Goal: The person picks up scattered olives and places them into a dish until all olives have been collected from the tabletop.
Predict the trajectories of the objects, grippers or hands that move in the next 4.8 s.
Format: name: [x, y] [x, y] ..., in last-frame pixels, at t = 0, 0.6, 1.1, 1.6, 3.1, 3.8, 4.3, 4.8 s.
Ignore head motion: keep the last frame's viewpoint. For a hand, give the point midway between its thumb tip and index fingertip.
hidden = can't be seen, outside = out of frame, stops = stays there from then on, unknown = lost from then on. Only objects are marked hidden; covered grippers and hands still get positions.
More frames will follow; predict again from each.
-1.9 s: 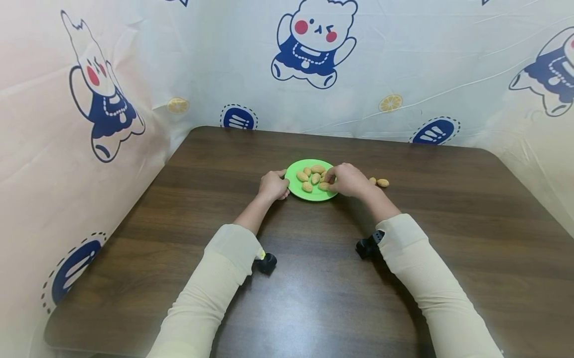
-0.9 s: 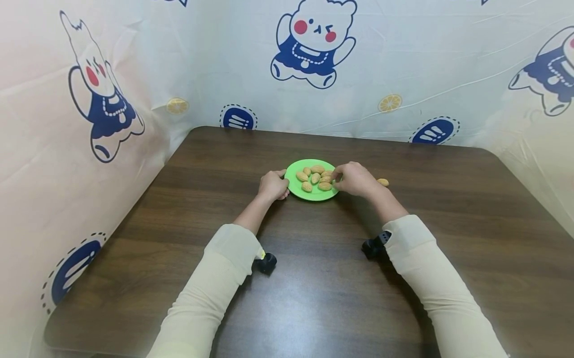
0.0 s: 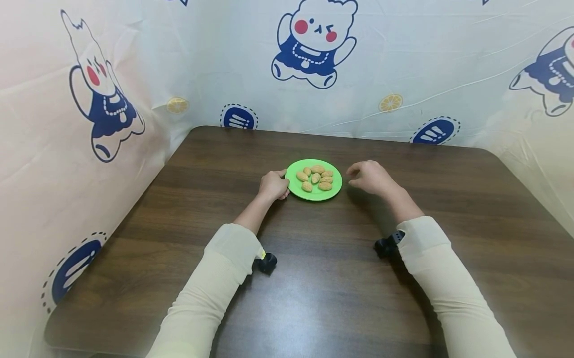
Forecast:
yellow-tan olive: hidden hidden hidden [381, 181] [381, 180] [370, 176] [357, 174] [345, 175]
right hand: [341, 179] [356, 178] [364, 177] [371, 182] [373, 180] [362, 177] [349, 176] [335, 177]

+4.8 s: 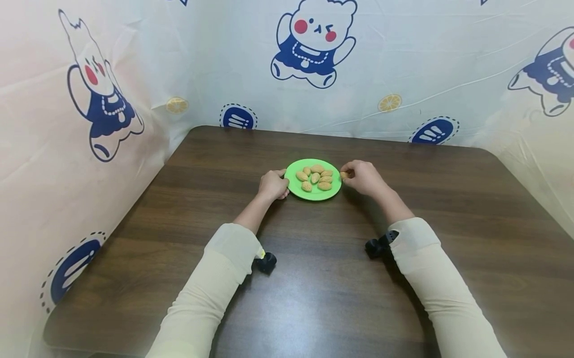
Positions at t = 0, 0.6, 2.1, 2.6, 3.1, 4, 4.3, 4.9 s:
yellow-tan olive: [344, 175] [332, 176] [316, 186] stops
right hand: [335, 177] [323, 177] [308, 189] [308, 193] [306, 190] [321, 181] [331, 180] [350, 176]

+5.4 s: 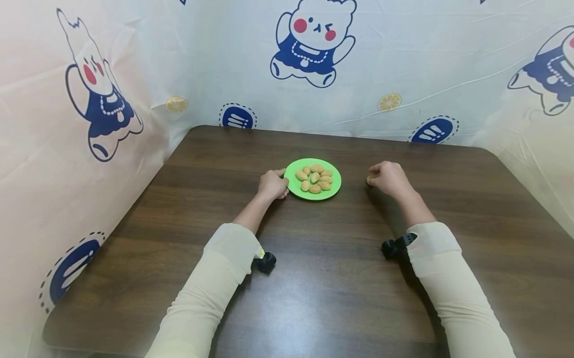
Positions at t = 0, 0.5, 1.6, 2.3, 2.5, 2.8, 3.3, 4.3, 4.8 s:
yellow-tan olive: [369, 180] [369, 180] [369, 181] [366, 181] [363, 180] [358, 179] [349, 178] [328, 173] [323, 173]
right hand: [361, 175] [363, 179] [362, 180] [358, 180] [355, 179] [350, 178] [339, 177] [319, 174] [314, 174]

